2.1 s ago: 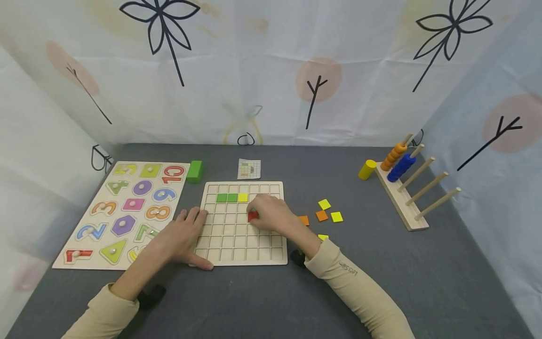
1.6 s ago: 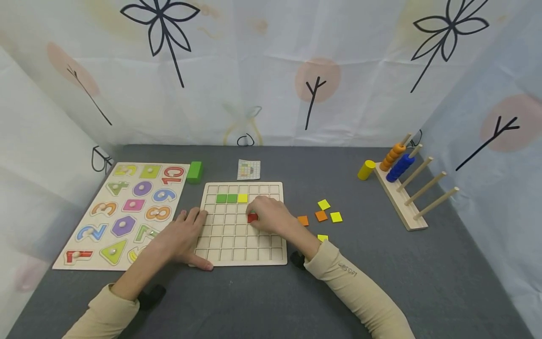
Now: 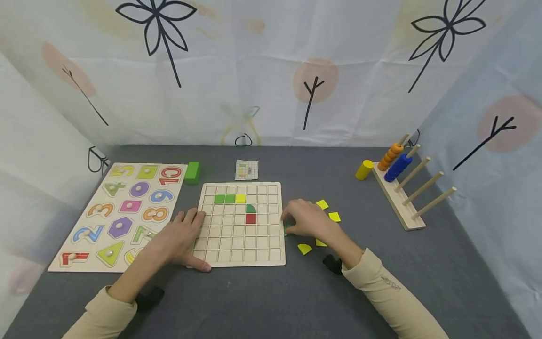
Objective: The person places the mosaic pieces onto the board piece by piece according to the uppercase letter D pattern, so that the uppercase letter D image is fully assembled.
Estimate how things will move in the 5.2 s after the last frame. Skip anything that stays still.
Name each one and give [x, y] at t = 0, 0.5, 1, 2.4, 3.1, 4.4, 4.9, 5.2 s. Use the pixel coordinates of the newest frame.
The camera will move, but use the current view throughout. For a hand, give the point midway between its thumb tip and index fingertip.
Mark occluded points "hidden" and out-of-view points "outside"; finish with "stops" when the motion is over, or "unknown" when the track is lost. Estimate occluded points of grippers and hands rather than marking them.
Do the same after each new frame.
green quarter-circle tile: [287, 231] [287, 230] [287, 230] [291, 228] [276, 226] [251, 230] stops
right hand: [282, 229] [285, 234] [284, 234] [288, 236] [272, 232] [247, 237] stops

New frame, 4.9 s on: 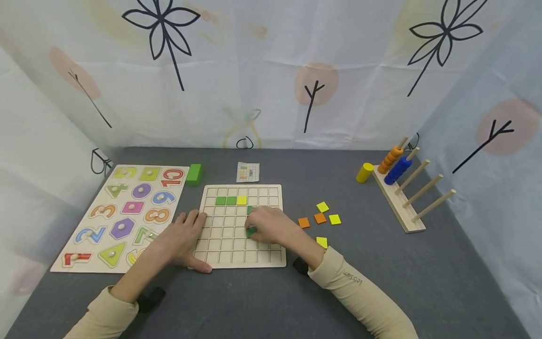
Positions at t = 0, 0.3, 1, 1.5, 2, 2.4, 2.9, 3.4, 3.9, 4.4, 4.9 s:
yellow quarter-circle tile: [305, 251] [305, 251] [305, 251] [305, 251] [305, 251] [305, 250] [302, 248] [301, 252] [300, 252] [293, 248] [268, 244]
right hand: [247, 237] [249, 235] [248, 235] [264, 229] [288, 247] [302, 257] [298, 256] [298, 258] [297, 258] [288, 253] [264, 249]

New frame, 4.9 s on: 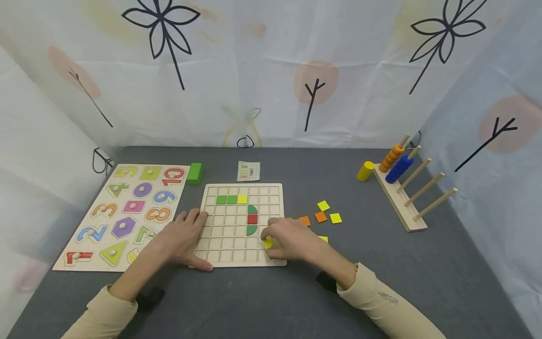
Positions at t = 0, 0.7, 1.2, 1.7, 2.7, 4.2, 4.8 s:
yellow quarter-circle tile: [268, 243] [242, 242] stops
right hand: [264, 248] [239, 246] [237, 247] [234, 248] [234, 244] [297, 223] [300, 224]

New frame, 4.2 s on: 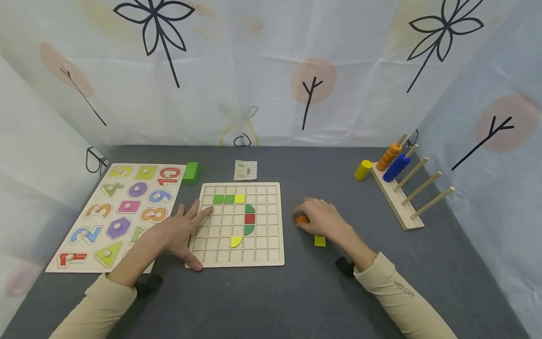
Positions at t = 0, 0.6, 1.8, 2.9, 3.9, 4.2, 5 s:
orange square tile: [302, 219] [302, 221] [275, 222] [228, 242] stops
right hand: [294, 223] [297, 224] [270, 226] [223, 243] [219, 247] [221, 248] [220, 243]

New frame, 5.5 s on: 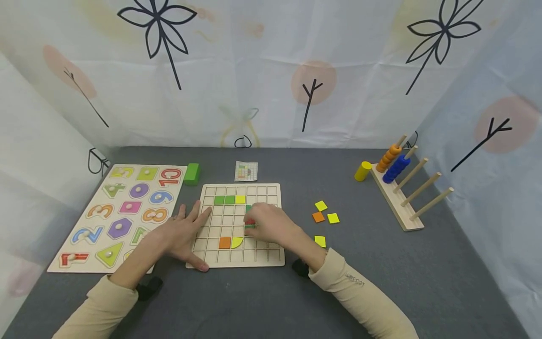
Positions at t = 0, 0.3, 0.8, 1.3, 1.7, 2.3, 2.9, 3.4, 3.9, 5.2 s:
orange square tile: [318, 217] [318, 217] [318, 217] [318, 217] [318, 216] [317, 217] [312, 217] [299, 215] [262, 218] [217, 237]
right hand: [244, 232] [260, 224] [295, 214] [316, 213] [314, 219] [314, 220] [309, 220] [295, 220] [259, 220] [214, 241]

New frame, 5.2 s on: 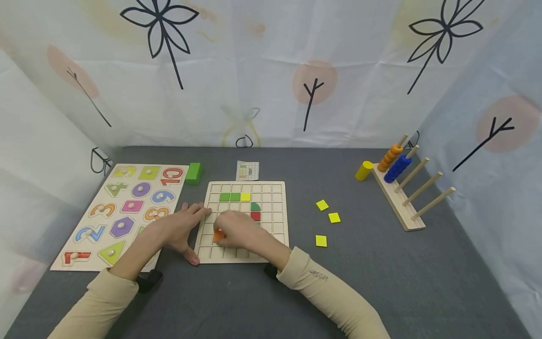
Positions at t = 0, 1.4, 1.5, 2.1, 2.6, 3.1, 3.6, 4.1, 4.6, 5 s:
right hand: [215, 240] [215, 243] [215, 243] [250, 235] [285, 234] [306, 240] [310, 242] [317, 244] [318, 245] [312, 240]

